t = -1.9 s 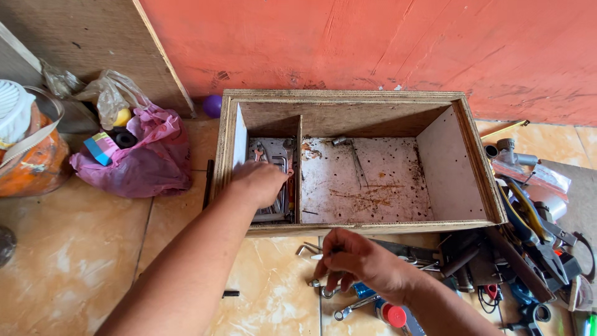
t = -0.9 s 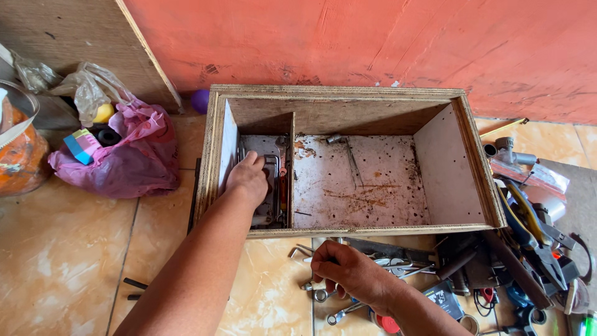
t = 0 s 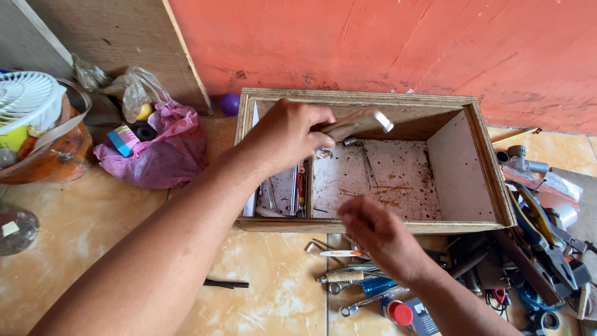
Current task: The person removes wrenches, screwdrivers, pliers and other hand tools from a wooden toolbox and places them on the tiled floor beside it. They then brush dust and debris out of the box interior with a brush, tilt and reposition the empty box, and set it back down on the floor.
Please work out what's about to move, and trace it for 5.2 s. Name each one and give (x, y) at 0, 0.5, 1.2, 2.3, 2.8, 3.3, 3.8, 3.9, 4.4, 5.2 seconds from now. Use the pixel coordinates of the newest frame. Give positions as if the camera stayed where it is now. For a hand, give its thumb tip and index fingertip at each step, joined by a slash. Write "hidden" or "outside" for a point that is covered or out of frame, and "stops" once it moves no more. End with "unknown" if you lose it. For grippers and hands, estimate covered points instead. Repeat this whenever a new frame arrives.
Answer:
silver locking pliers: (353, 124) (372, 217) (341, 275) stops
red and yellow screwdriver bunched with hex keys: (300, 187) hidden hidden hidden hidden hidden (284, 161) (288, 154) (335, 128) (379, 246)
left hand: (330, 143)/(326, 139) (347, 212)/(362, 195) (290, 183)/(284, 169) (283, 180)/(276, 179) (287, 185)/(277, 181) (287, 184)/(279, 180) (284, 171)/(281, 169) (292, 164)/(284, 161) (354, 149)/(347, 151) (363, 261)/(350, 271)
right hand: (343, 220)/(341, 221) (356, 248)/(363, 255) (395, 267)/(387, 245) (379, 266)/(379, 237) (376, 265)/(375, 240) (378, 267)/(375, 242) (378, 267)/(375, 236) (380, 268)/(377, 238) (358, 182)/(358, 151) (381, 264)/(379, 269)

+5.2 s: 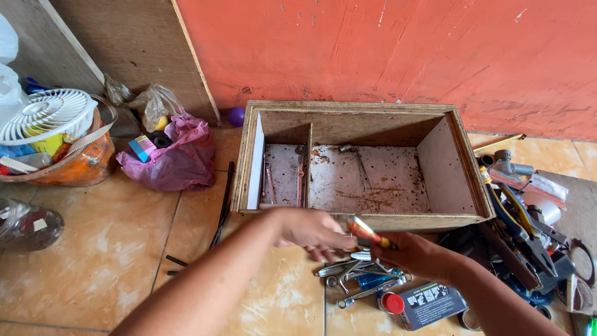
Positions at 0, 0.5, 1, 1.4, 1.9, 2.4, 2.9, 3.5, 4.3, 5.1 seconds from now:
red and yellow screwdriver bunched with hex keys: (371, 236) (370, 264) stops
large combination wrench: (300, 179) (300, 179) (300, 179) (300, 179) (289, 156) (287, 157) (292, 163) (292, 176) (292, 176) (295, 168)
cream-handled tool: (281, 206) (281, 206) hidden hidden hidden hidden hidden hidden hidden (286, 189)
left hand: (353, 244)/(343, 256) (290, 170)/(293, 170) (290, 170)/(292, 174) (292, 175)/(289, 174) (291, 175)/(279, 149) (292, 168)/(282, 158) (290, 177)/(284, 174) (287, 192)/(287, 186) (288, 208)/(281, 207) (293, 193)/(287, 194)
right hand: (373, 251)/(372, 257) (398, 262)/(392, 245) (384, 261)/(377, 231) (358, 246)/(357, 231) (343, 192)/(345, 190) (337, 195)/(340, 196) (337, 195)/(339, 195) (336, 195)/(341, 197) stops

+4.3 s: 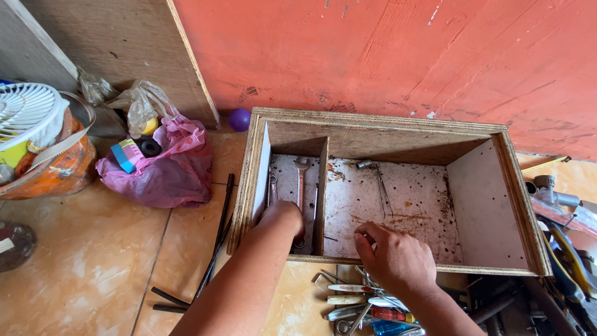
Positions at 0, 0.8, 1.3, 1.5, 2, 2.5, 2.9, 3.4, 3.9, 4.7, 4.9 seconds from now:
large combination wrench: (300, 199) (304, 190) (318, 183) (377, 228) (399, 252) (416, 309) (416, 300) (385, 287) stops
cream-handled tool: hidden (295, 220) (258, 224) (295, 284) (362, 285) outside (410, 320) (389, 301) stops
bunch of small silver wrenches: (271, 189) (271, 189) (271, 189) (271, 189) (271, 189) (271, 189) (271, 189) (276, 185) (301, 190) (306, 193) (301, 195)
left hand: (294, 233)/(286, 229) (302, 221)/(294, 219) (293, 220)/(292, 220) (339, 277)/(332, 270) (357, 223)/(372, 238) (426, 310)/(425, 290) (332, 223)/(337, 218) (295, 209)/(282, 189) (292, 211)/(285, 197) (292, 210)/(289, 202) (291, 211)/(285, 203)
right hand: (358, 237)/(361, 237) (359, 238)/(362, 238) (364, 206)/(347, 206) (382, 200)/(356, 203) (392, 263)/(380, 265) (399, 324)/(384, 292) (421, 313)/(412, 296) (406, 308)/(396, 268) (399, 298)/(388, 272) (396, 293)/(380, 271) (394, 292)/(379, 270)

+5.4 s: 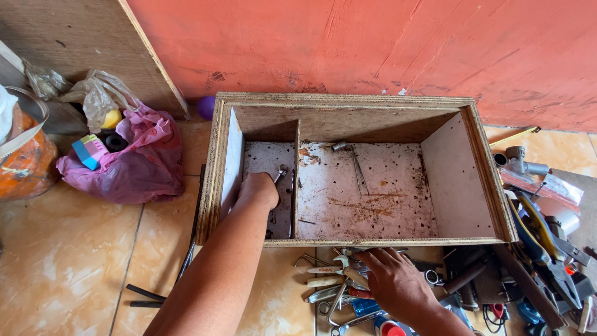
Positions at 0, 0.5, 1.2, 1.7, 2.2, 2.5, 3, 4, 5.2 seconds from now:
bunch of small silver wrenches: (278, 179) (276, 181) (272, 152) (372, 220) (371, 278) (366, 269) stops
long silver hex key: (293, 193) (293, 193) (293, 193) (293, 193) (293, 193) (293, 193) (293, 193) (285, 192) (308, 150)
left hand: (268, 199)/(262, 191) (261, 196)/(257, 193) (277, 165)/(279, 152) (381, 234)/(378, 219) (320, 236)/(328, 233) (280, 198)/(293, 192) (271, 206)/(268, 207) (280, 190)/(279, 189) (308, 148)/(307, 151)
right hand: (368, 272)/(355, 251) (367, 272)/(354, 251) (341, 258)/(336, 245) (370, 246)/(348, 230) (382, 293)/(375, 285) (387, 282)/(379, 264) (357, 276)/(355, 265) (345, 195)/(350, 190) (309, 178)/(300, 172)

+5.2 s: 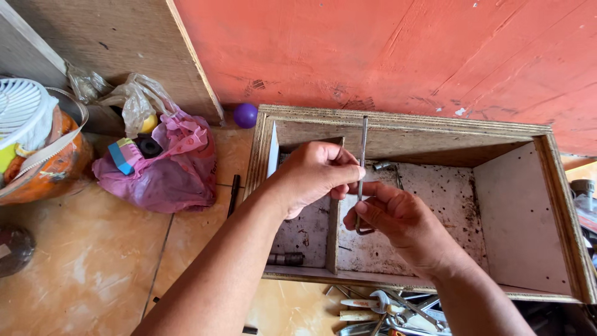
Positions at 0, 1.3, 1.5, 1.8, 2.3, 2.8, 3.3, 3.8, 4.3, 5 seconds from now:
long silver hex key: (361, 175) (405, 216) (419, 236) (421, 276) (421, 290) hidden hidden hidden hidden hidden
steel socket adapter: (285, 259) (349, 238) (408, 256) (417, 288) (436, 300) hidden hidden hidden hidden hidden
left hand: (360, 172)/(358, 174) (360, 245)/(354, 228) (412, 275)/(387, 234) (423, 320)/(385, 280) (307, 228)/(313, 221) (293, 247)/(293, 240) (301, 244)/(296, 232) (418, 281)/(410, 249) (390, 229)/(380, 223) (375, 183)/(392, 164)
right hand: (360, 205)/(347, 196) (414, 271)/(408, 268) (410, 279)/(398, 262) (428, 300)/(403, 294) (425, 309)/(428, 291) (411, 320)/(406, 284) (416, 334)/(400, 296) (434, 270)/(405, 256) (444, 314)/(429, 300) (443, 321)/(431, 292)

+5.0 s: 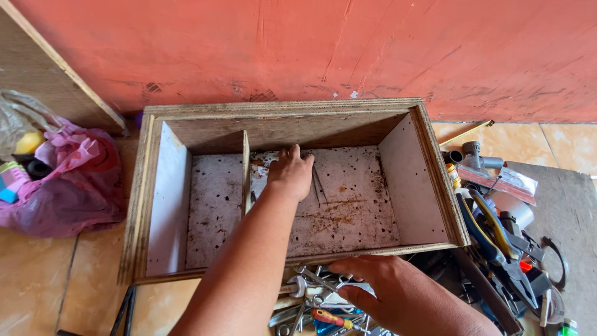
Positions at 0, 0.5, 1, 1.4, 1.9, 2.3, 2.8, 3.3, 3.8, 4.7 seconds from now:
short silver socket with thin metal rods: (314, 177) (320, 183) (329, 185) (346, 187) (339, 254) (359, 320) hidden hidden hidden hidden
left hand: (297, 174)/(312, 154) (305, 179)/(320, 168) (310, 189)/(305, 190) (335, 183)/(330, 184) (334, 230)/(322, 212) (269, 231)/(281, 226) (273, 240)/(275, 239) (305, 229)/(303, 226) (366, 274)/(361, 223) (361, 260)/(353, 229)
right hand: (340, 295)/(332, 270) (356, 214)/(357, 203) (359, 210)/(358, 202) (339, 203)/(347, 166) (348, 237)/(335, 203) (367, 306)/(354, 292) (369, 304)/(354, 260) (420, 269)/(416, 258) (450, 268)/(466, 200) (484, 230)/(501, 206)

